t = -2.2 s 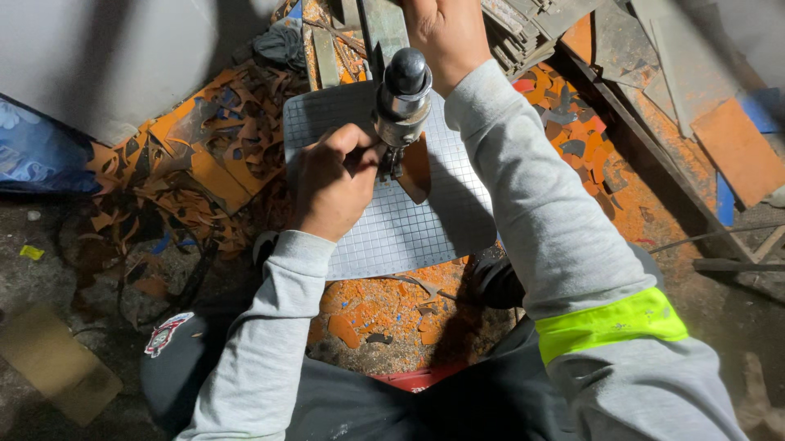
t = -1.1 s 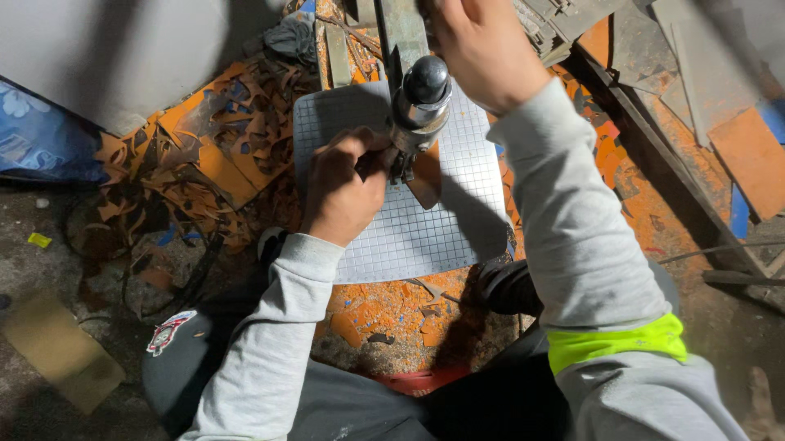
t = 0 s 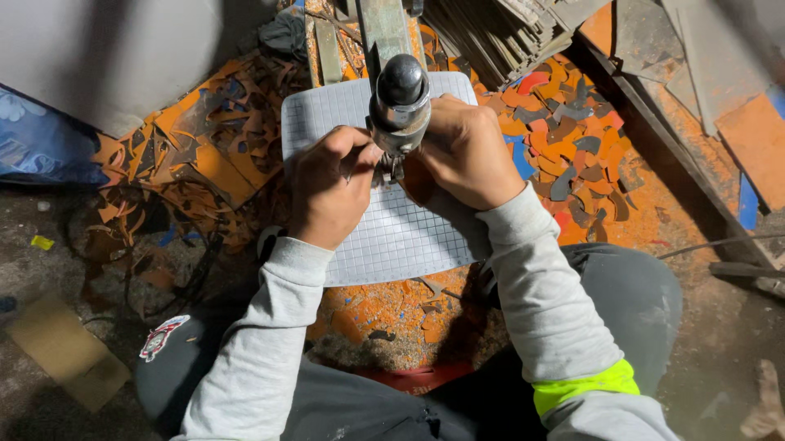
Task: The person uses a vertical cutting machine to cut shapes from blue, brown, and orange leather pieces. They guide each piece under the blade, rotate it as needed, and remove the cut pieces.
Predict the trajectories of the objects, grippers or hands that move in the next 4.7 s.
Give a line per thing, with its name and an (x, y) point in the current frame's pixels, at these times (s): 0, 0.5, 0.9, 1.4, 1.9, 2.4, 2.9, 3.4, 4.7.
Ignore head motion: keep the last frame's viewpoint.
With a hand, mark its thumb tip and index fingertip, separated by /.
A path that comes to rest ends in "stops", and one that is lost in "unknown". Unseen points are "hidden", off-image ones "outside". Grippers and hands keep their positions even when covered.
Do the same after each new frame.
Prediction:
left hand: (377, 143)/(364, 148) (379, 142)/(367, 149) (380, 146)/(367, 148) (380, 149)/(365, 137) (383, 161)/(367, 155) (384, 155)/(365, 146) (383, 154)/(367, 156) stops
right hand: (413, 142)/(402, 127) (415, 145)/(403, 126) (420, 145)/(407, 121) (413, 150)/(409, 128) (409, 158)/(401, 140) (442, 122)/(440, 117) (419, 164)/(427, 135) (440, 3)/(435, 14) outside/(427, 6)

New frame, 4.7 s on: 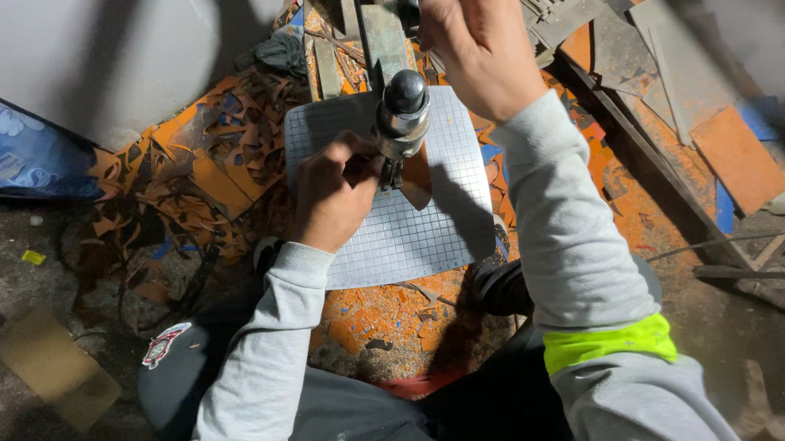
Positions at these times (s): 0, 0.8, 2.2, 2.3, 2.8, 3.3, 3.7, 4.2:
right hand: (431, 4)/(426, 18) (425, 19)/(421, 24) (409, 1)/(403, 18) (412, 0)/(404, 19) (413, 4)/(405, 14) (427, 12)/(422, 28) (415, 10)/(423, 30) (419, 25)/(424, 33)

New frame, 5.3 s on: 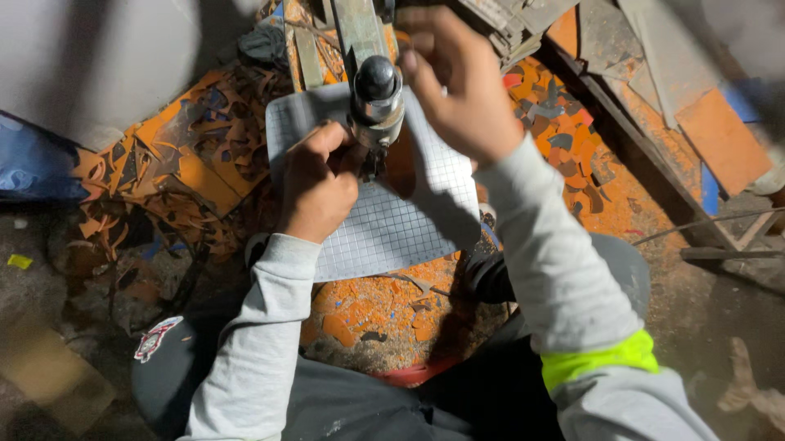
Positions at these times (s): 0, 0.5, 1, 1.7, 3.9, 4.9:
right hand: (411, 67)/(406, 41) (383, 178)/(396, 166) (389, 183)/(398, 152) (391, 182)/(385, 155) outside (384, 188)/(391, 155)

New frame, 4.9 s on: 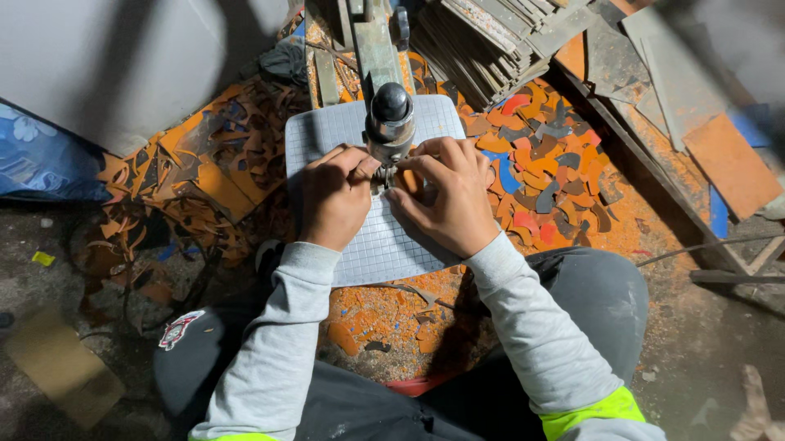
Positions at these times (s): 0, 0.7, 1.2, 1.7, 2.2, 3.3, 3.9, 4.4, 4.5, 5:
orange leather piece: (410, 181) (410, 181) (410, 181) (410, 181) (410, 181) (410, 181) (410, 181) (410, 181) (410, 181) (441, 180)
left hand: (374, 157)/(368, 162) (371, 160)/(368, 158) (371, 161)/(369, 160) (367, 155)/(369, 157) (362, 166)/(368, 157) (366, 167)/(374, 158) (377, 156)/(375, 154) (375, 157)/(373, 156) (377, 158)/(375, 150) (315, 202)/(333, 196)
right hand: (396, 196)/(403, 165) (425, 143)/(421, 127) unknown

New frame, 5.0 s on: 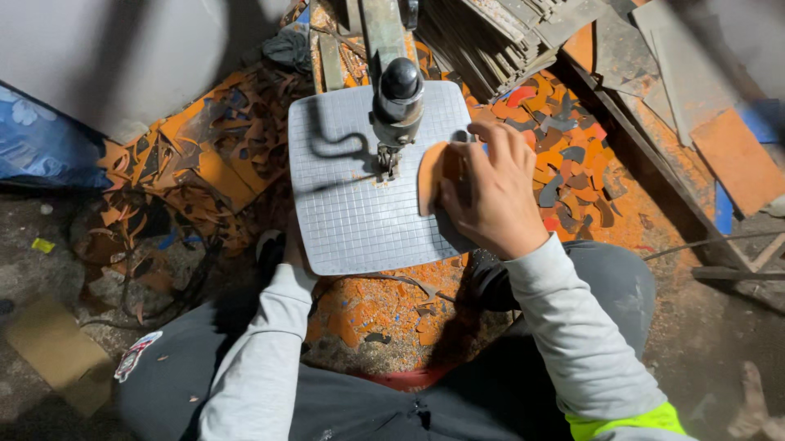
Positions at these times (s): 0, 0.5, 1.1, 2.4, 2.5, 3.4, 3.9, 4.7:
orange leather piece: (433, 174) (464, 176) (453, 188) (392, 228) (390, 219) (383, 209) stops
left hand: (309, 196)/(327, 190) (320, 195)/(339, 193) (326, 198)/(342, 200) (374, 267)/(370, 230) (381, 260)/(370, 226) (371, 244)/(367, 214) stops
right hand: (447, 188)/(454, 150) (475, 178)/(482, 158) (473, 179)/(471, 159) (420, 224)/(429, 208) (412, 234)/(418, 202) (395, 239)/(405, 190) stops

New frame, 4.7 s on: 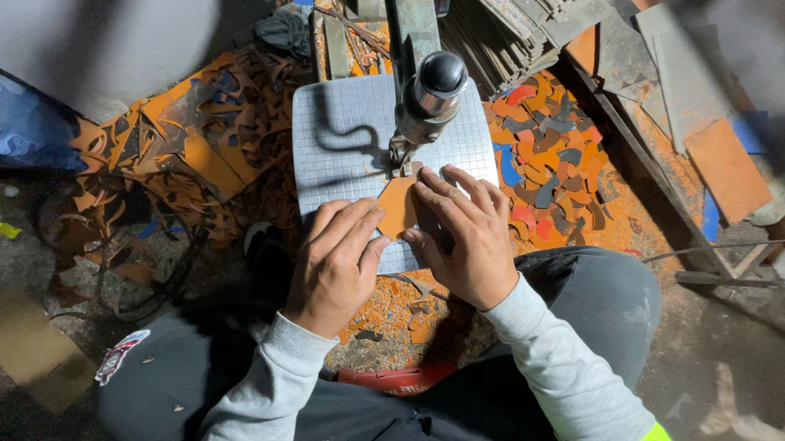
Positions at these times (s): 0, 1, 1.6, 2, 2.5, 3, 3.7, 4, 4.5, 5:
orange leather piece: (397, 203) (399, 196) (402, 192) (401, 190) (402, 187) (404, 186) (407, 183) (409, 184) stops
left hand: (384, 239)/(380, 209) (386, 232)/(381, 209) (361, 240)/(381, 204) (359, 240)/(383, 203) (360, 238)/(383, 201) (364, 240)/(388, 204) (371, 236)/(395, 203) (373, 237)/(399, 204) (381, 185)/(377, 119) (392, 184)/(380, 111)
right hand: (408, 235)/(420, 183) (402, 240)/(417, 199) (403, 230)/(419, 198) (405, 226)/(419, 191) (409, 224)/(419, 187) (415, 220)/(418, 180) (420, 212)/(422, 181) (424, 211)/(424, 182) (415, 208)/(423, 181) (418, 203)/(427, 175)

